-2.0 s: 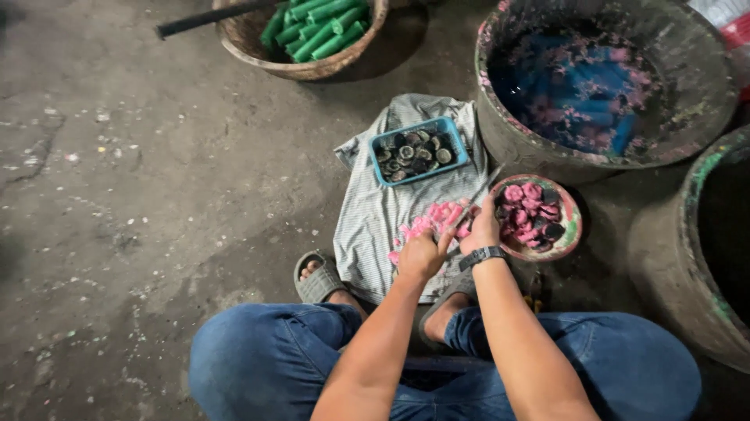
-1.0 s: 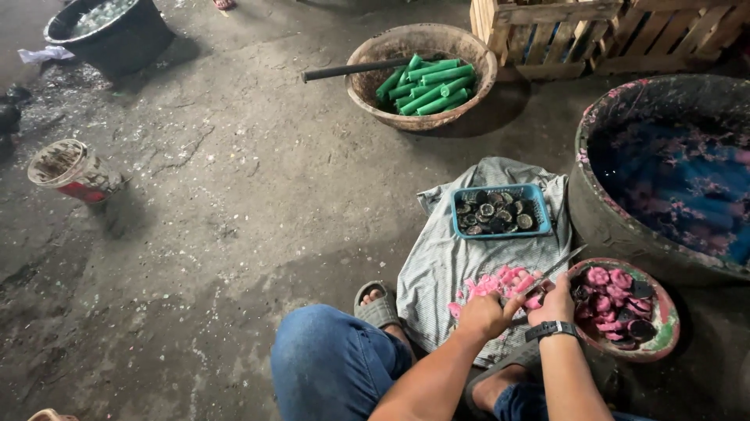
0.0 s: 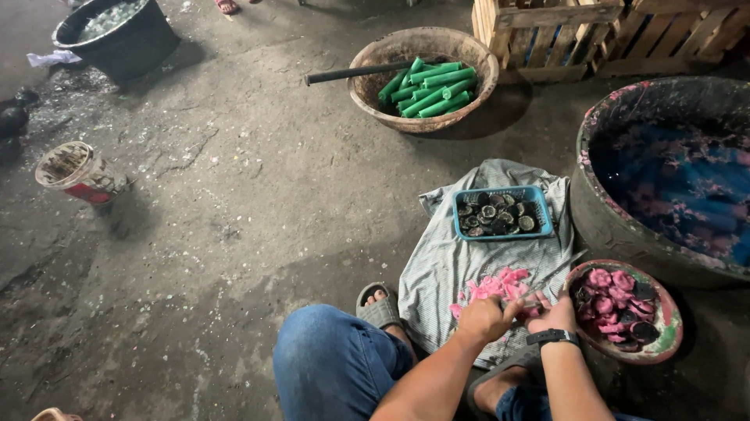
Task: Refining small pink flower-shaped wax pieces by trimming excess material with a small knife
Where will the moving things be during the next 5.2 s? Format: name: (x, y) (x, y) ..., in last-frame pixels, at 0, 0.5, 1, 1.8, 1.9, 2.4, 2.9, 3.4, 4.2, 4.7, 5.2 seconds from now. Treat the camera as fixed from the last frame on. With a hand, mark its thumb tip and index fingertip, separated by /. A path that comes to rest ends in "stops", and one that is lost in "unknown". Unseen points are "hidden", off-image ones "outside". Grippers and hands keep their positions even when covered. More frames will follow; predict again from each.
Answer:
small knife: (533, 292) (539, 295) (570, 283) (563, 288) (564, 289) (552, 281) (540, 279) (522, 286) (531, 275) (557, 286) (546, 293)
small round dark mold with pink wax: (532, 309) (543, 302) (556, 287) (558, 285) (559, 285) (558, 289) (548, 287) (538, 285) (534, 290) (553, 285) (549, 296)
left hand: (521, 302)/(500, 309) (526, 297)/(511, 308) (544, 301)/(526, 318) (540, 303)/(519, 303) (541, 304)/(519, 305) (533, 298)/(512, 301) (527, 293)/(507, 307) (521, 289)/(502, 304) (521, 287)/(504, 294) (539, 300)/(516, 304) (535, 302)/(510, 306)
right hand: (560, 288)/(542, 294) (587, 283)/(549, 276) (620, 278)/(565, 266) (619, 271)/(563, 266) (617, 270)/(563, 268) (599, 272)/(562, 268) (592, 270)/(559, 270) (548, 278)/(548, 271) (534, 278)/(539, 274) (587, 270)/(555, 267) (569, 277)/(545, 275)

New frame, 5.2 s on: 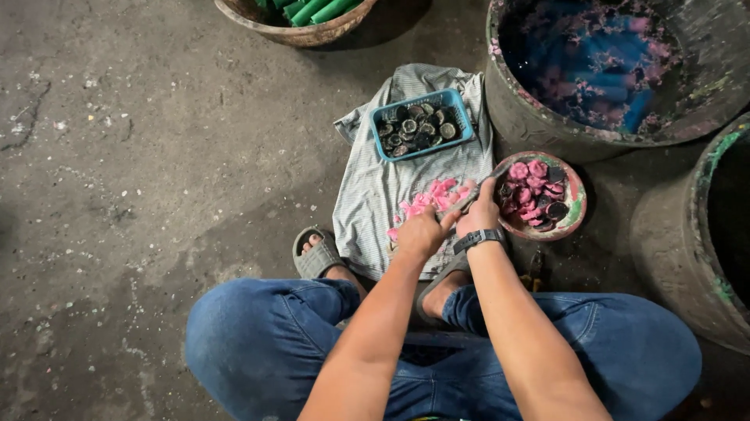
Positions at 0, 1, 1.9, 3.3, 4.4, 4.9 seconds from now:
small knife: (468, 199) (452, 196) (442, 199) (437, 220) (394, 216) (390, 217)
left hand: (457, 211)/(437, 219) (445, 204)/(437, 225) (447, 207)/(424, 217) (442, 225)/(434, 245) (403, 243)/(382, 247) (388, 235)/(373, 238)
right hand: (487, 178)/(465, 181) (466, 189)/(465, 175) (464, 192)/(472, 189) (487, 198)/(473, 201) (449, 199)/(473, 184) (435, 202)/(427, 176)

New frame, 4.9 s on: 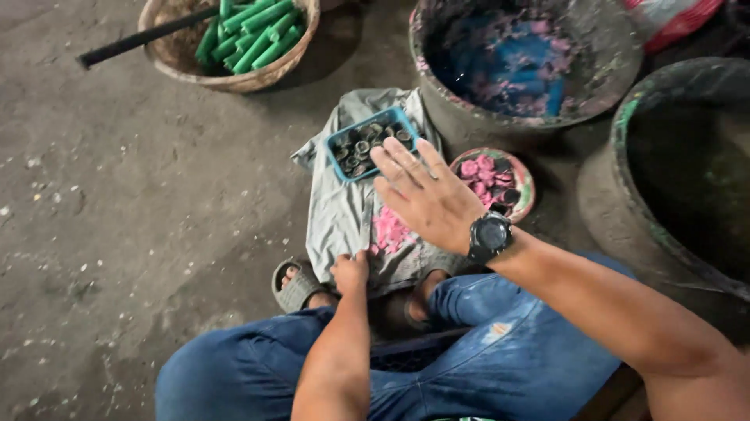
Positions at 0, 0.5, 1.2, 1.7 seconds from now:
small knife: (361, 234) (364, 229) (354, 234) (322, 250)
left hand: (362, 251)/(349, 258) (365, 249)/(353, 256) (342, 191)/(334, 195) (226, 100)/(223, 76)
right hand: (390, 203)/(377, 180) (384, 210)/(368, 188) (396, 227)/(394, 202) (448, 193)/(458, 186)

